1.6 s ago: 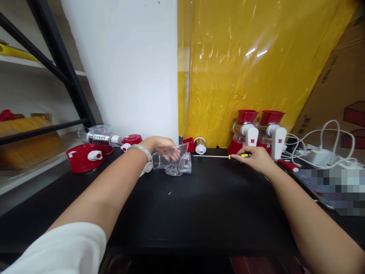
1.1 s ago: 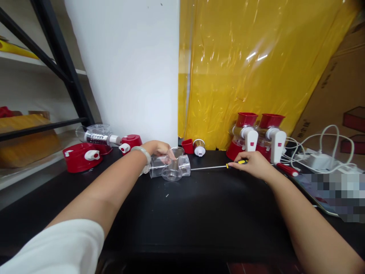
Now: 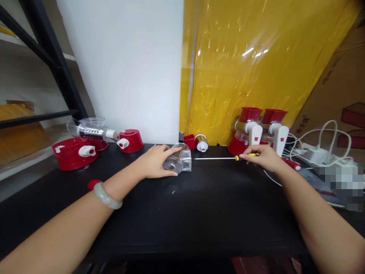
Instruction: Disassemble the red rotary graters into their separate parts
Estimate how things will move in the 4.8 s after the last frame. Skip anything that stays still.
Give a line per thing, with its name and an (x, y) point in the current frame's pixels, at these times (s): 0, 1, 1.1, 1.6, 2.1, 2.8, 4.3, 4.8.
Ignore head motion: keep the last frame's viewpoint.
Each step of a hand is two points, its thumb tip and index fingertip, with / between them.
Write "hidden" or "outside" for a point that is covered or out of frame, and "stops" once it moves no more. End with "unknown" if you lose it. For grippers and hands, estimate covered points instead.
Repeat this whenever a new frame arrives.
black and yellow screwdriver: (235, 158) (232, 150) (233, 151) (232, 152) (231, 150) (230, 148) (232, 149) (233, 149)
right hand: (239, 156)/(243, 159) (254, 137)/(247, 142) (256, 136)/(246, 143) (254, 138)/(253, 155) unknown

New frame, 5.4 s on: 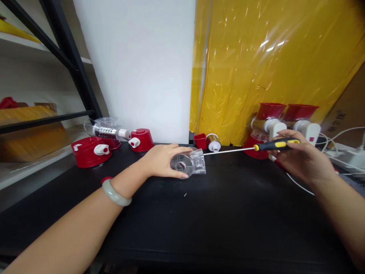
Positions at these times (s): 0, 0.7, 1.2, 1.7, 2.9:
clear round end cover: (203, 161) (203, 162) (203, 162) (203, 162) (193, 171)
left hand: (186, 178)/(192, 150) (186, 178)/(192, 150) (186, 179)/(192, 150) (186, 179)/(193, 150) (179, 181)/(188, 155)
right hand: (282, 144)/(281, 135) (282, 135)/(273, 140) (278, 141)/(278, 132) (291, 142)/(282, 132) unknown

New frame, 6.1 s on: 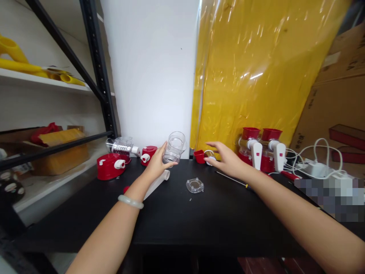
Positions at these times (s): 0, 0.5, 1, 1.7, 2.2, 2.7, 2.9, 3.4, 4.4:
clear plastic grater housing: (175, 148) (166, 148) (165, 150) (164, 150) (166, 147) stops
clear round end cover: (195, 185) (195, 185) (195, 185) (195, 185) (195, 186) (181, 180) (171, 172) (165, 169) hidden
white crank handle with red grip: (157, 183) (157, 183) (153, 186) (153, 187) (152, 181) (149, 179) (146, 179) (147, 180) (176, 172)
left hand: (176, 163)/(168, 142) (170, 158)/(159, 144) (168, 180)/(159, 176) (164, 183)/(160, 178) (161, 177)/(160, 174) (157, 173)/(153, 172) (154, 173)/(151, 172) (152, 175)/(151, 175) (187, 174)/(186, 164)
right hand: (205, 161)/(204, 145) (162, 146)/(166, 131) (160, 149)/(163, 135) (163, 149)/(165, 137) (201, 197)/(194, 181) (184, 187)/(182, 176) (174, 179)/(173, 169) (166, 175)/(168, 167) (256, 183)/(254, 182)

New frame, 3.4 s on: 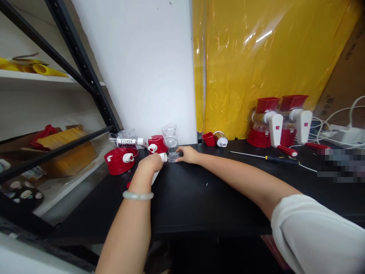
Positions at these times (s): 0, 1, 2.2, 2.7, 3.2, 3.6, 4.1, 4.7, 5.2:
black and yellow screwdriver: (266, 158) (264, 157) (246, 140) (244, 140) (241, 141) (241, 142) stops
white crank handle with red grip: (157, 169) (186, 159) (179, 145) (179, 144) (180, 144) stops
left hand: (162, 164)/(161, 163) (199, 159)/(196, 148) (185, 143)/(181, 141) (184, 144)/(179, 140) (182, 145)/(176, 137) (183, 145)/(179, 139) (184, 146)/(180, 141) (185, 147)/(181, 141) (186, 147)/(183, 143)
right hand: (176, 162)/(176, 153) (276, 159)/(273, 158) (246, 153)/(241, 146) (245, 152)/(239, 147) (242, 151)/(237, 146) (242, 150)/(237, 145) (242, 151)/(237, 146) (254, 135)/(245, 143) (248, 145)/(249, 149)

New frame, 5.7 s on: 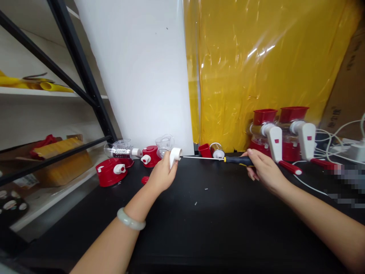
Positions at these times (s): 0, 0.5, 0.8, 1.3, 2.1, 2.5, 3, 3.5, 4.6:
right hand: (249, 150)/(243, 157) (253, 150)/(247, 154) (244, 159)/(246, 152) (244, 158)/(246, 153) (248, 156)/(245, 149) (248, 154)/(246, 148) (248, 152)/(246, 149) (245, 156)/(245, 150) (257, 147)/(245, 152)

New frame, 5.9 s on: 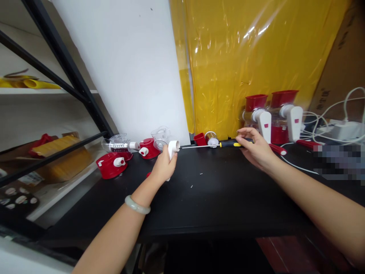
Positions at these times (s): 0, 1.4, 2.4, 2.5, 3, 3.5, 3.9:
black and yellow screwdriver: (219, 145) (216, 144) (220, 143) (220, 142) (224, 143) stops
right hand: (236, 139)/(240, 133) (237, 140)/(237, 135) (236, 136)/(238, 137) (236, 140)/(239, 134) (242, 131)/(242, 135) (244, 130)/(245, 134) (245, 129)/(246, 133)

